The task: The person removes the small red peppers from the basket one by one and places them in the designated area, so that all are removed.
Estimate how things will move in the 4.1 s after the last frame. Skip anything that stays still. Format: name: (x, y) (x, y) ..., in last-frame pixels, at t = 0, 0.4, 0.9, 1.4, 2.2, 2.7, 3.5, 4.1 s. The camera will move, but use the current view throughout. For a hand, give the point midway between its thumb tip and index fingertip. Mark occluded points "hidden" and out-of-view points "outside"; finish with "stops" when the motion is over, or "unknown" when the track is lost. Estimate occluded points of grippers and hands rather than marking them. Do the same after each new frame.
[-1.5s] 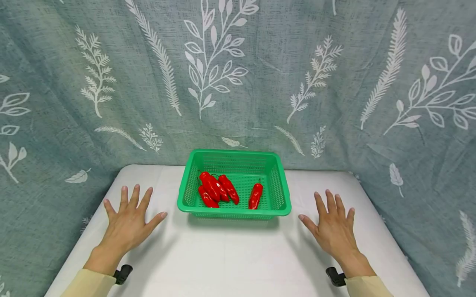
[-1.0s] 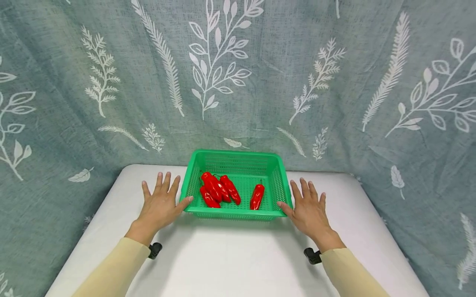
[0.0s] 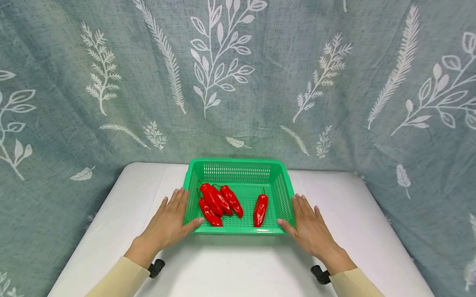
green plastic basket: (238, 198) (240, 210) stops
small red pepper: (211, 199) (212, 211) (211, 214) stops
small red pepper: (232, 200) (233, 212) (231, 219) stops
left hand: (202, 202) (202, 218) (199, 223) stops
right hand: (290, 205) (294, 220) unknown

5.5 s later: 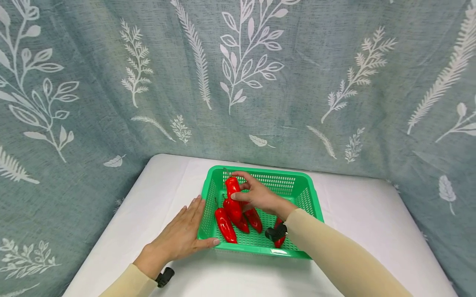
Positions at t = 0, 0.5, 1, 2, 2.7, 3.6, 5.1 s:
small red pepper: (234, 197) (241, 197) (248, 196) (263, 194) (277, 194) (308, 188) (334, 192)
right hand: (237, 184) (243, 184) (251, 182) (264, 183) (278, 182) (310, 175) (336, 181)

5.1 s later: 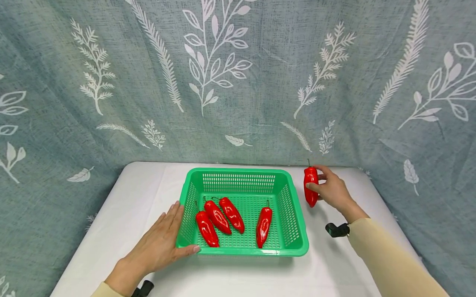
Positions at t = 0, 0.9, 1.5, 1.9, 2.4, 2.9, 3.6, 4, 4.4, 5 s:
small red pepper: (311, 186) (308, 193) (309, 194) (309, 195) (306, 198) stops
right hand: (312, 174) (308, 183) (310, 185) (311, 185) (312, 184) (313, 181) (311, 177) (307, 173) (298, 172) (278, 175)

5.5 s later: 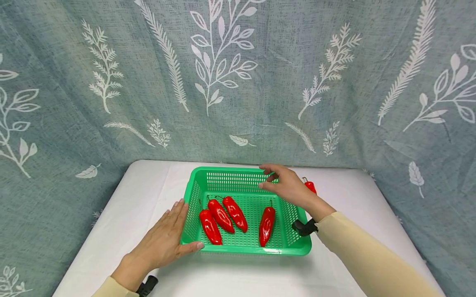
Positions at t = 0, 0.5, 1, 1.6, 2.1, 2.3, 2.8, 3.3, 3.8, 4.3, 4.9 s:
small red pepper: (235, 214) (235, 214) (235, 214) (235, 214) (235, 214) (235, 214) (236, 212) (239, 211) (238, 207) (237, 203) (239, 196)
right hand: (263, 175) (245, 182) (233, 188) (233, 197) (232, 201) (232, 202) (234, 203) (237, 199) (238, 196) (239, 193) (243, 183)

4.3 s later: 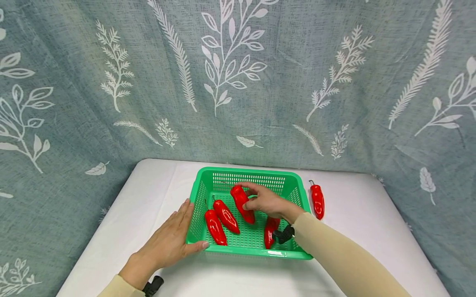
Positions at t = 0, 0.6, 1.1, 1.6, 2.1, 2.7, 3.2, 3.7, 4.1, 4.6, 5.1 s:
small red pepper: (243, 204) (246, 197) (258, 191) (262, 192) (268, 193) (279, 191) (284, 191) (296, 188) (310, 187) (324, 186) (331, 186)
right hand: (245, 195) (249, 184) (261, 181) (266, 181) (273, 181) (283, 179) (288, 179) (300, 175) (313, 173) (326, 172) (332, 175)

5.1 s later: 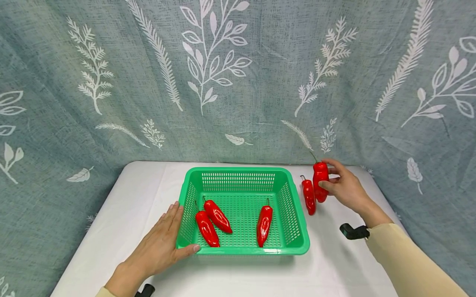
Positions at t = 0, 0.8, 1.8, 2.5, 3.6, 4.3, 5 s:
small red pepper: (321, 181) (325, 191) (321, 195) (322, 194) (319, 199) stops
right hand: (322, 170) (326, 180) (324, 184) (327, 185) (323, 181) (301, 168) (251, 179)

